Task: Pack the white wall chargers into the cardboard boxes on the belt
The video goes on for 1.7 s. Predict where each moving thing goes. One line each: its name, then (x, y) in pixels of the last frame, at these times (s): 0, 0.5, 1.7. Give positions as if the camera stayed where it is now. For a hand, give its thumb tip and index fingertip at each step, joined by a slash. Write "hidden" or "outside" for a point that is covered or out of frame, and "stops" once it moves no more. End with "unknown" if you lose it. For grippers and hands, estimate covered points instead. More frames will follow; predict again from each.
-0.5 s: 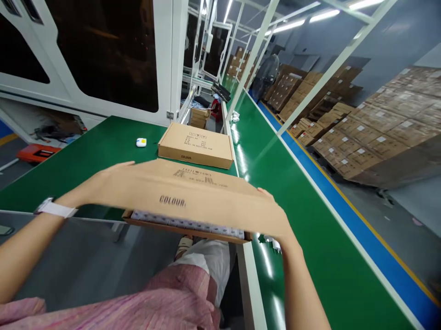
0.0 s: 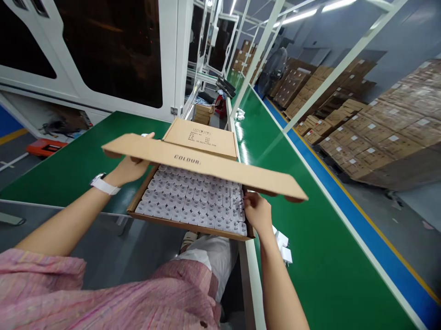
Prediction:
cardboard box full of chargers: (193, 192) (193, 202) (194, 199)
left hand: (157, 153)/(157, 142) (146, 186)/(154, 170) (133, 225)/(134, 203)
right hand: (244, 201)/(240, 197) (283, 216)/(279, 217) (245, 249)/(259, 227)

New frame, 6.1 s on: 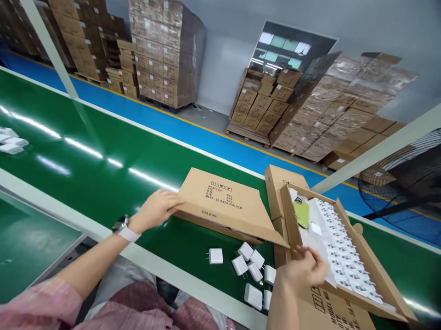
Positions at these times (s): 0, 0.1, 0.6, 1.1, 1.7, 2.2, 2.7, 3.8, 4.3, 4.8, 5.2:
cardboard box with foam liner: (224, 204) (222, 205) (226, 202) (236, 203) (236, 203) (236, 203) (236, 203) (236, 201) (234, 201) (233, 197) (233, 200)
white wall charger: (216, 256) (216, 256) (216, 256) (232, 263) (245, 213) (237, 210) stops
white wall charger: (245, 250) (245, 250) (245, 250) (245, 250) (245, 250) (243, 241) (233, 239) (264, 204) (259, 198) stops
white wall charger: (240, 265) (240, 265) (240, 265) (240, 265) (240, 265) (240, 265) (254, 252) (272, 207) (265, 200) stops
white wall charger: hidden hidden hidden hidden (257, 246) (257, 246) (257, 246) (257, 246) (257, 246) (255, 236) (232, 237)
left hand: (177, 206)/(186, 203) (186, 190)/(189, 188) (230, 175)/(228, 171) (216, 225)/(224, 217) (219, 228)/(229, 219) (241, 246)/(246, 240) (238, 248)/(234, 248) (215, 224)/(221, 220) (215, 225)/(220, 226) (215, 225)/(220, 223) (222, 234)/(227, 225)

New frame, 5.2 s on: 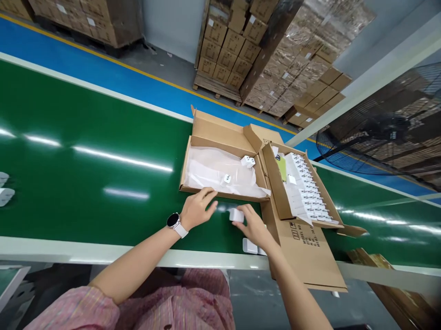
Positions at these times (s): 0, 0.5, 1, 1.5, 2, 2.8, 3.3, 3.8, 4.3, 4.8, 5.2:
white wall charger: (236, 215) (219, 223) (221, 225) (217, 223) (221, 227) (197, 184) (184, 178) (186, 180) (188, 184) stops
white wall charger: (254, 236) (253, 235) (231, 227) (232, 228) (232, 228) (228, 221) (189, 180) (190, 184) (195, 185) stops
white wall charger: (249, 246) (249, 246) (249, 246) (237, 234) (245, 238) (239, 223) (198, 182) (198, 184) (202, 186) stops
white wall charger: hidden hidden hidden hidden hidden hidden hidden hidden (260, 246) (217, 233) (207, 246)
white wall charger: (4, 196) (4, 196) (4, 196) (4, 196) (4, 196) (4, 196) (4, 196) (4, 196) (104, 218) (163, 230) (199, 248)
left hand: (216, 207)/(219, 196) (219, 229)/(226, 220) (224, 238)/(231, 217) (219, 236)/(226, 220) (222, 237)/(232, 222) (202, 189)/(205, 180) (185, 174)/(188, 171) (185, 176)/(187, 171) (176, 173)/(178, 170) (168, 224)/(164, 214) (181, 237)/(192, 225)
right hand: (236, 222)/(234, 212) (257, 238)/(251, 233) (239, 242)/(233, 227) (237, 243)/(237, 229) (243, 240)/(242, 229) (231, 226)/(233, 216) (189, 185)/(190, 179) (192, 181)/(190, 185) (267, 253)/(257, 241) (219, 238)/(215, 230) (193, 242)/(193, 221)

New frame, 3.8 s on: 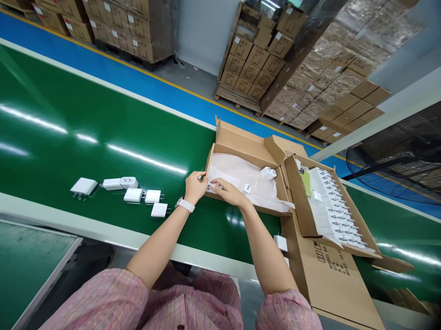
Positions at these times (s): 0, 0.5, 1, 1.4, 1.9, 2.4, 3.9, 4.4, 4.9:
white wall charger: hidden (278, 259) (241, 235) (235, 245) (243, 232) (243, 232) (249, 234) (262, 238) (289, 230)
white wall charger: (280, 243) (280, 243) (280, 243) (280, 243) (280, 243) (272, 252) hidden (265, 239) (291, 221)
white wall charger: (159, 210) (171, 213) (186, 217) (217, 236) (236, 233) (236, 233) hidden (257, 235) (285, 239)
white wall charger: (153, 196) (153, 196) (153, 196) (153, 196) (203, 219) (212, 223) hidden (250, 235) (281, 250)
white wall charger: (133, 195) (133, 195) (133, 195) (133, 195) (133, 195) (197, 216) (266, 236) stops
left hand: (205, 178)/(207, 174) (198, 174)/(200, 172) (186, 222)/(182, 211) (197, 236)/(208, 226) (192, 223)/(202, 211) (186, 221)/(195, 211) (192, 170)/(192, 166) (202, 180)/(202, 172) (206, 189)/(208, 179)
right hand: (212, 183)/(209, 187) (284, 270)/(272, 255) (233, 244)/(230, 235) (208, 243)/(210, 223) (233, 233)/(232, 213) (270, 255)/(268, 238) (238, 236)/(242, 225) (256, 242)/(255, 227) (299, 229)/(274, 218)

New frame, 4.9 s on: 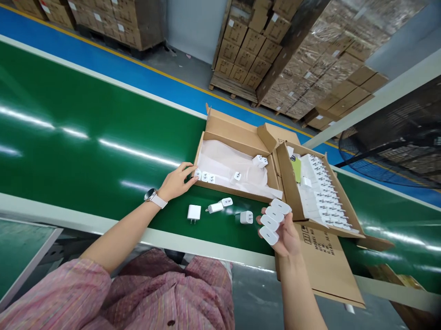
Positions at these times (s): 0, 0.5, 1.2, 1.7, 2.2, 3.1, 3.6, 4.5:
white wall charger: (274, 214) (248, 198) (224, 182) (230, 184) stops
white wall charger: (280, 207) (257, 196) (229, 182) (234, 185) stops
white wall charger: (270, 223) (242, 201) (215, 180) (223, 182) stops
white wall charger: (269, 235) hidden hidden hidden hidden (217, 181) stops
white wall charger: (215, 207) (215, 207) (215, 207) (215, 207) (215, 207) (253, 216) (255, 225) (236, 213)
white wall charger: (194, 212) (194, 212) (194, 212) (194, 212) (194, 212) (194, 212) (247, 226) (211, 206)
left hand: (197, 179)/(199, 169) (199, 179)/(201, 174) (201, 179)/(203, 176) (201, 179)/(203, 176) (200, 179)/(202, 176) (200, 178)/(202, 169) (215, 202)/(222, 192) (210, 220)/(221, 211)
right hand: (288, 214)/(265, 205) (233, 173)/(236, 168) (228, 188)/(224, 176) (247, 177)/(247, 176) unknown

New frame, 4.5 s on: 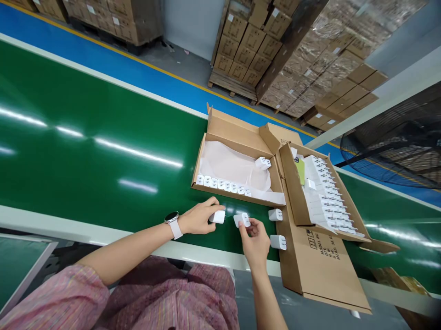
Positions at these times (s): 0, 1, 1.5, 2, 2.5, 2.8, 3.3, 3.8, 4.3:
white wall charger: (278, 242) (238, 223) (278, 206) (270, 199) (264, 195) stops
white wall charger: (276, 214) (276, 214) (276, 214) (276, 214) (276, 214) (276, 214) (276, 216) (276, 194) (269, 195)
white wall charger: (242, 220) (230, 218) (269, 199) (263, 196) (258, 193) stops
white wall charger: (218, 216) (224, 210) (261, 194) (255, 187) (252, 183) (248, 191) stops
left hand: (213, 224)/(224, 215) (221, 221)/(228, 208) (218, 206)/(223, 201) (218, 205)/(224, 203) (218, 203)/(223, 202) (217, 204)/(223, 202) stops
right hand: (241, 224)/(245, 220) (227, 226)/(228, 211) (264, 199)/(258, 197) unknown

